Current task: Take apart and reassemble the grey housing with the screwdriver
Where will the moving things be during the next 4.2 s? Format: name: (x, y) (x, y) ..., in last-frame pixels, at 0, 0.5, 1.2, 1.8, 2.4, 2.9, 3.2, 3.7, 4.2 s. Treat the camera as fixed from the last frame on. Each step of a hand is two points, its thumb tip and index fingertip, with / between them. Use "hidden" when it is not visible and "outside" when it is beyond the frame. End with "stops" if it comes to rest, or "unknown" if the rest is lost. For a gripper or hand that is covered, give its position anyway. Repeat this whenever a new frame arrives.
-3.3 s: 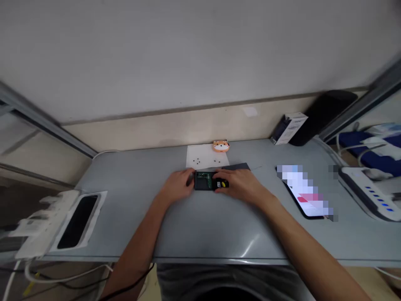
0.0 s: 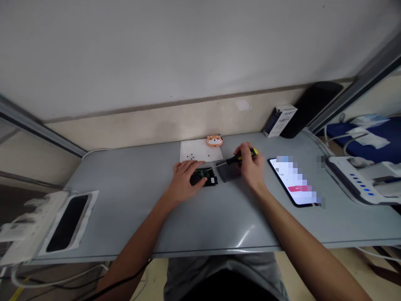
black and yellow screwdriver: (232, 160) (230, 163) (228, 163) (219, 158) (226, 154) (229, 153) (224, 155) (228, 153) (229, 152)
left hand: (203, 176)/(205, 165) (207, 183)/(210, 170) (207, 183)/(209, 170) (207, 183)/(207, 177) stops
right hand: (240, 139)/(236, 156) (230, 149)/(231, 164) (228, 150)/(229, 164) (208, 148)/(217, 158) (219, 143)/(225, 149) (230, 137)/(226, 149) (221, 143)/(226, 149) stops

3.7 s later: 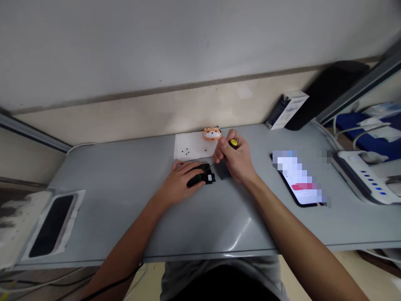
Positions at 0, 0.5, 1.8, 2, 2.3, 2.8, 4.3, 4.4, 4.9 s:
black and yellow screwdriver: (227, 150) (228, 149) (218, 152) (226, 152) (220, 152) (224, 142) (213, 151) (211, 154) (210, 153)
left hand: (203, 181)/(206, 174) (203, 180)/(205, 175) (203, 180)/(205, 174) (204, 181)/(206, 174) (203, 181)/(206, 175) (190, 168)/(196, 165) (179, 168)/(188, 161) (178, 166)/(186, 165) (181, 168)/(190, 169)
right hand: (221, 137)/(227, 145) (221, 136)/(226, 145) (222, 134)/(221, 143) (223, 133)/(222, 144) (221, 134)/(218, 145) (232, 129)/(226, 137) (225, 134)/(216, 144) (220, 137)/(213, 146) (217, 140)/(211, 148)

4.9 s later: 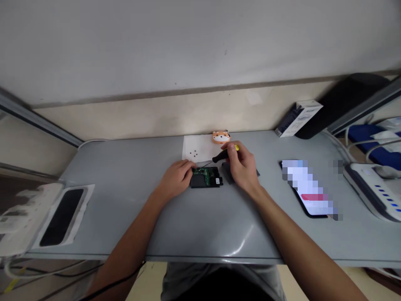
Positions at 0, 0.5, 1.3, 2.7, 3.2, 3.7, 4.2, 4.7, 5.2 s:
black and yellow screwdriver: (220, 156) (215, 161) (204, 155) (209, 154) (211, 155) (206, 152) (208, 156) (203, 153) (204, 153)
right hand: (229, 144)/(221, 151) (221, 150)/(217, 156) (200, 135)/(209, 146) (203, 137)/(213, 143) (219, 131)/(212, 142) (214, 132)/(205, 141) (203, 139)/(210, 146) (207, 125)/(196, 132) (204, 133)/(202, 137)

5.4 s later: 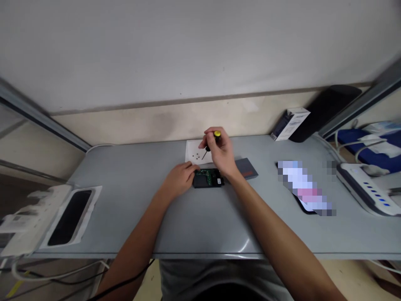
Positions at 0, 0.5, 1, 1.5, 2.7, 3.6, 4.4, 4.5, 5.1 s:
black and yellow screwdriver: (209, 146) (248, 174) (234, 179) (249, 146) (222, 155) (229, 158) stops
grey housing base with circuit board: (207, 178) (208, 177) (210, 178) (218, 180) (214, 177) stops
grey vented housing cover: (244, 170) (238, 173) (224, 178) (218, 176) (214, 170) (216, 168) stops
left hand: (191, 172)/(199, 172) (198, 190)/(201, 166) (208, 191)/(208, 164) (212, 191)/(212, 172) (198, 163)/(202, 170) (198, 173)/(203, 170) stops
right hand: (209, 131)/(207, 133) (246, 183)/(230, 166) (226, 188)/(214, 174) (272, 122)/(248, 135) (225, 143)/(224, 153) (232, 141)/(231, 153) stops

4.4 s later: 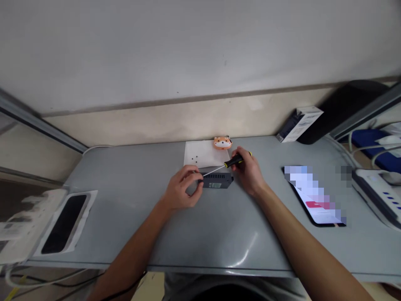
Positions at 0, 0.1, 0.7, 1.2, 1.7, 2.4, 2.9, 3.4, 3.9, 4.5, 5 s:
black and yellow screwdriver: (231, 162) (230, 162) (231, 162) (233, 162) (234, 162) (232, 164) (233, 164) (228, 156) (223, 155) (254, 160) (254, 161)
left hand: (200, 181)/(203, 180) (199, 181)/(203, 178) (199, 181)/(202, 178) (199, 179)/(203, 178) (201, 177)/(203, 178) (197, 180)/(202, 178) (200, 180)/(203, 181) (200, 181)/(201, 187) (201, 181)/(202, 184) (206, 180)/(212, 178) (209, 178)/(214, 179)
right hand: (234, 146)/(234, 158) (234, 147)/(233, 158) (235, 146)/(234, 158) (237, 145)/(235, 158) (239, 144)/(236, 157) (237, 145)/(235, 159) (238, 145)/(235, 158) (233, 145)/(231, 153) (229, 147)/(226, 153) (260, 144)/(265, 155) (259, 147)/(264, 156)

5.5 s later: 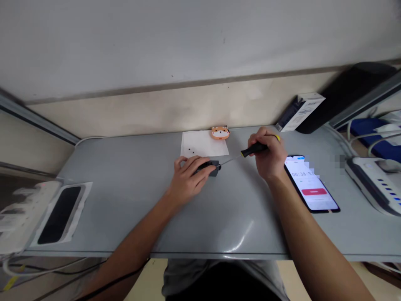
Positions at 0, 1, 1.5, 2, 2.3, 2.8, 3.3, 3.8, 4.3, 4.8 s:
black and yellow screwdriver: (249, 151) (231, 147) (239, 145) (241, 145) (239, 148) (229, 151) (229, 151) (229, 152) (227, 145) (212, 151)
grey vented housing cover: (210, 164) (206, 166) (212, 185) (212, 186) (214, 175) (212, 163) (211, 162) (212, 164) (213, 164) (205, 163)
left hand: (204, 170)/(214, 169) (197, 173)/(199, 167) (201, 167)/(203, 166) (202, 189)/(207, 166) (203, 171)/(204, 169) (189, 156)/(197, 158) (193, 165)/(199, 162) (192, 164)/(199, 162) (196, 168)/(201, 165) (190, 167)/(193, 165)
right hand: (257, 134)/(262, 147) (242, 130)/(236, 143) (249, 126)/(244, 141) (249, 128)/(246, 140) (245, 133)/(244, 142) (237, 137)/(234, 146) (236, 137)/(234, 147) (236, 138)/(234, 147) (236, 132)/(232, 143) (216, 146)/(215, 149)

